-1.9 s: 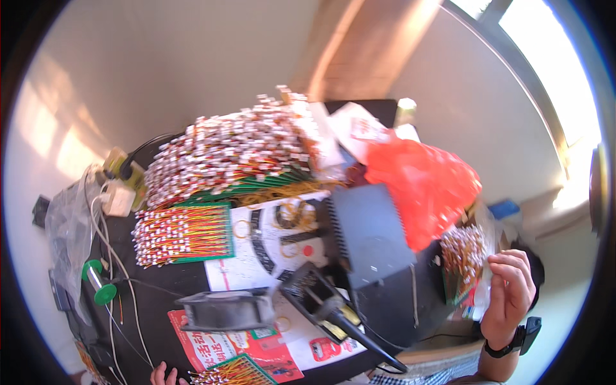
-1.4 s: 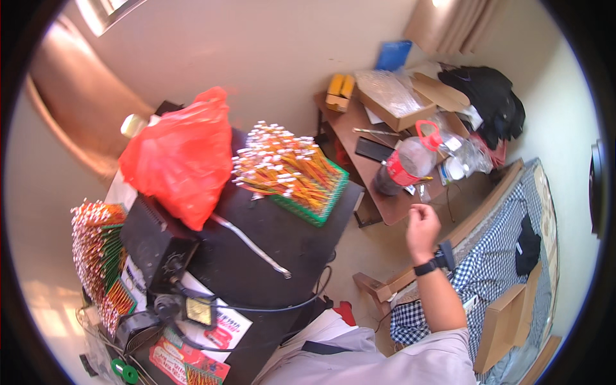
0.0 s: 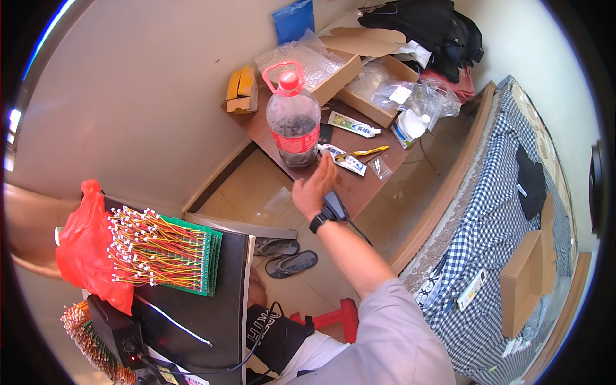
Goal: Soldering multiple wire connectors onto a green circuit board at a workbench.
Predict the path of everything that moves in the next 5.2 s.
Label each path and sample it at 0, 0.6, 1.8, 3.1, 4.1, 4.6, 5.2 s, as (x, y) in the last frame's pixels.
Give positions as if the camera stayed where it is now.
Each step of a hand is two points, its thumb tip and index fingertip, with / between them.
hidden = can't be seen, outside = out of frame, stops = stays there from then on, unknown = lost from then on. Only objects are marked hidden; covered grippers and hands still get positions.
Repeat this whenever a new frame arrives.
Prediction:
stack of green circuit boards with wires: (166, 250) (166, 250) (166, 250) (159, 219) (177, 221) (144, 265) (144, 265)
red plastic bag: (91, 248) (91, 248) (91, 248) (91, 248) (91, 248) (91, 248) (108, 250)
right hand: (305, 174)/(328, 151) (359, 155)/(358, 150) (352, 137)/(348, 131) (209, 249)/(167, 179) (223, 258)/(179, 202) (122, 294)/(70, 206) (98, 247)/(98, 209)

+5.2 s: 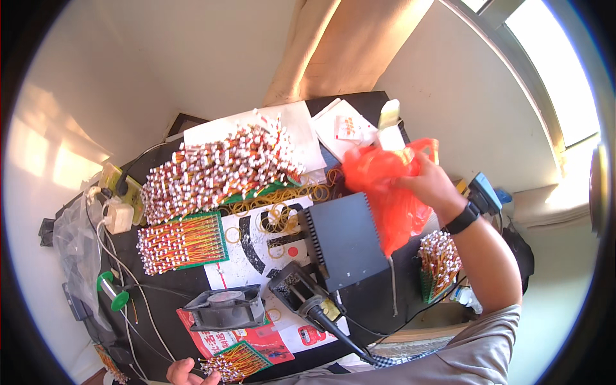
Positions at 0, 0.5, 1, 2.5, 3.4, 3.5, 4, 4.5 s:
red plastic bag: (390, 188) (398, 182) (424, 184) (513, 223) (397, 183) (410, 185) (416, 190) (416, 190)
small white carton: (390, 130) (390, 130) (391, 152) hidden hidden hidden hidden hidden
left hand: outside/(213, 371) (364, 371)/(334, 331) (380, 152)/(350, 136) (534, 271)/(536, 250) (452, 223)/(445, 192) (442, 266)/(441, 228) (207, 366)/(191, 350) (191, 251)/(157, 239)
right hand: (396, 180)/(407, 155) (429, 198)/(431, 188) (458, 188)/(452, 180) (552, 226)/(553, 196) (446, 191)/(440, 172) (456, 186)/(457, 159) (353, 231)/(362, 144) (239, 275)/(250, 230)

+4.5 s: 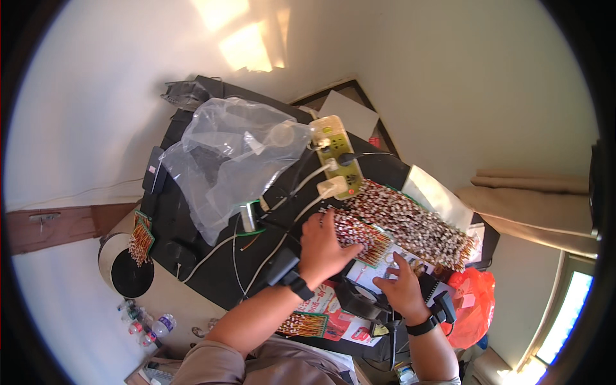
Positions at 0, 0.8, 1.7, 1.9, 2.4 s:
clear plastic bag: (231, 159) (228, 149) (257, 132) (273, 148) (273, 148)
left hand: (356, 246)/(329, 212) (226, 195)/(224, 186) (236, 193)/(225, 157) (175, 253)/(165, 230) (206, 277)/(190, 247)
right hand: (374, 282)/(394, 257) (436, 333)/(450, 311) (310, 379)/(316, 363) (253, 343)/(256, 326) (200, 259)/(216, 240)

